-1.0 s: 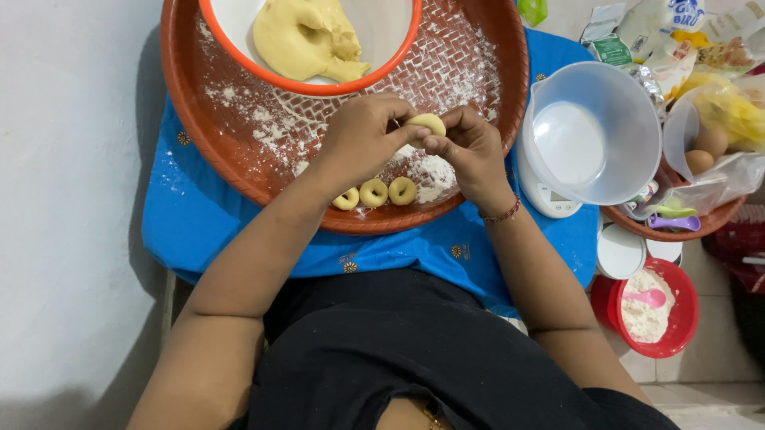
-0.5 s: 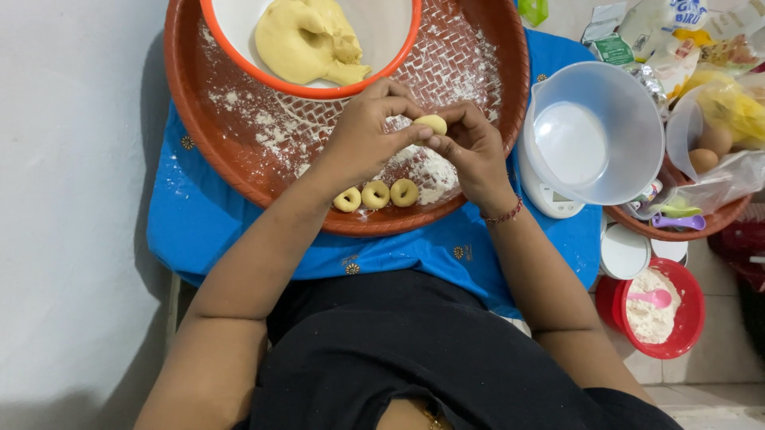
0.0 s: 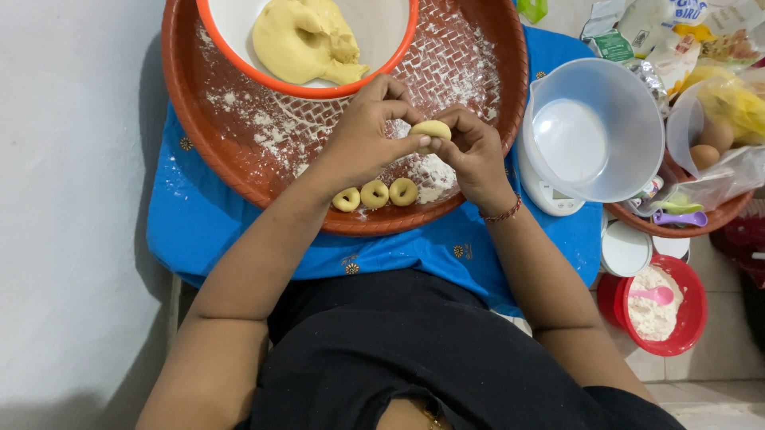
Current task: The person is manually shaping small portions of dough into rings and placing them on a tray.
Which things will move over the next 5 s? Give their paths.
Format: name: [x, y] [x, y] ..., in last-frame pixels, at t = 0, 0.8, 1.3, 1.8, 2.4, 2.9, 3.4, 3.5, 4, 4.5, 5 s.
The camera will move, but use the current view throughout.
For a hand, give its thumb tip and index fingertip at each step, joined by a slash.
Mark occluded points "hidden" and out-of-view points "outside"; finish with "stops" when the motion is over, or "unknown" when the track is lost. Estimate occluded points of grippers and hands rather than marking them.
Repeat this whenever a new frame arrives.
small yellow dough ring: [430, 130] [428, 126] [422, 128] [422, 134] [420, 131] [424, 136] [424, 136] [418, 135] [414, 134] [418, 137] [425, 124]
left hand: [433, 143]/[425, 129] [424, 133]/[415, 120] [420, 141]/[411, 120] [417, 130]/[422, 82] [417, 140]/[413, 52] [418, 133]/[411, 42] [413, 141]/[416, 46] [409, 128]/[414, 45] [410, 110]/[374, 25] [417, 127]/[396, 32] [420, 126]/[420, 114]
right hand: [430, 138]/[429, 132] [432, 134]/[434, 127] [452, 128]/[425, 124] [466, 114]/[426, 137] [477, 111]/[426, 118] [478, 119]/[426, 137] [484, 114]/[428, 128] [472, 114]/[415, 132] [470, 126]/[415, 141] [476, 118]/[417, 134] [425, 147]/[427, 132]

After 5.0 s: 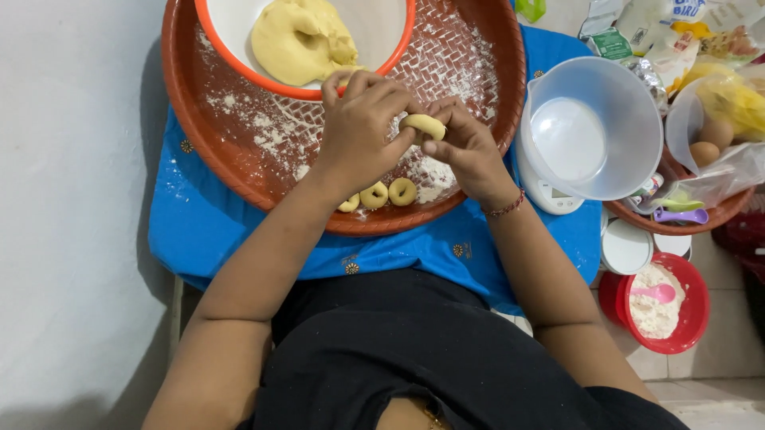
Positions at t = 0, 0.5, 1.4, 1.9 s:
small yellow dough ring: [423, 125] [425, 127] [434, 182] [427, 183]
left hand: [418, 127]/[418, 116] [431, 136]/[429, 111] [421, 117]/[419, 98] [410, 103]/[415, 92]
right hand: [424, 148]/[426, 133] [428, 139]/[432, 121] [436, 174]/[431, 171] [435, 171]/[423, 168]

